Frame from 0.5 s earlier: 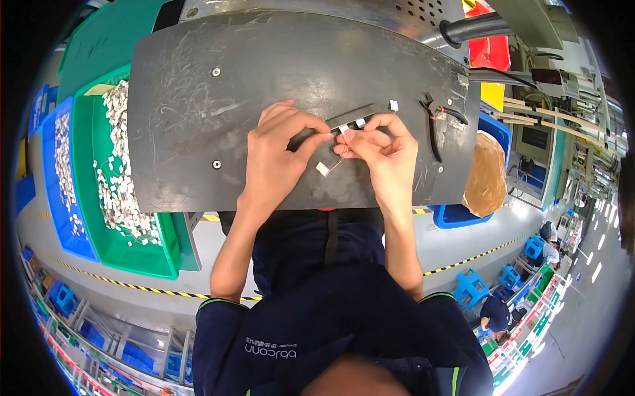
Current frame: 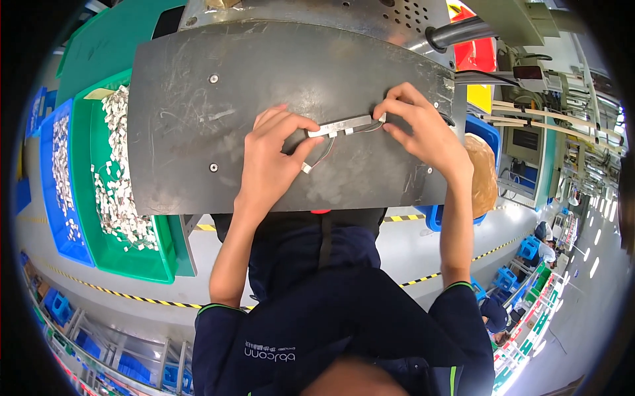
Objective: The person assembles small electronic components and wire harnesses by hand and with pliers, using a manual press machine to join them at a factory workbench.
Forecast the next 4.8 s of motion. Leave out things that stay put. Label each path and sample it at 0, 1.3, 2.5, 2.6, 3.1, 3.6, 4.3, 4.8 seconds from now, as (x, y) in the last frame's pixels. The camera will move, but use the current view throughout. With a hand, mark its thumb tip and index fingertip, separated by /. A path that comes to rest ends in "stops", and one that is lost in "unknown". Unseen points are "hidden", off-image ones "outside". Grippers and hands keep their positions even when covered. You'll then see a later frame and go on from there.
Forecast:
flat metal bar: (340, 125) (337, 115) (329, 96) (328, 68) (334, 55) stops
thin wire harness with white connectors: (325, 151) (323, 140) hidden hidden (324, 63) stops
thin wire harness with white connectors: (365, 130) (370, 120) hidden hidden (340, 64) stops
left hand: (318, 138)/(311, 128) (317, 129)/(313, 122) (323, 104)/(319, 95) (322, 78)/(318, 69) (318, 70)/(311, 62) (318, 71)/(316, 64) (311, 68)/(309, 62) (298, 67)/(292, 66)
right hand: (392, 120)/(388, 109) (350, 124)/(352, 113) (334, 107)/(335, 95) (333, 81)/(335, 69) (340, 74)/(351, 68) (344, 74)/(348, 66) (351, 75)/(355, 69) (365, 79)/(369, 70)

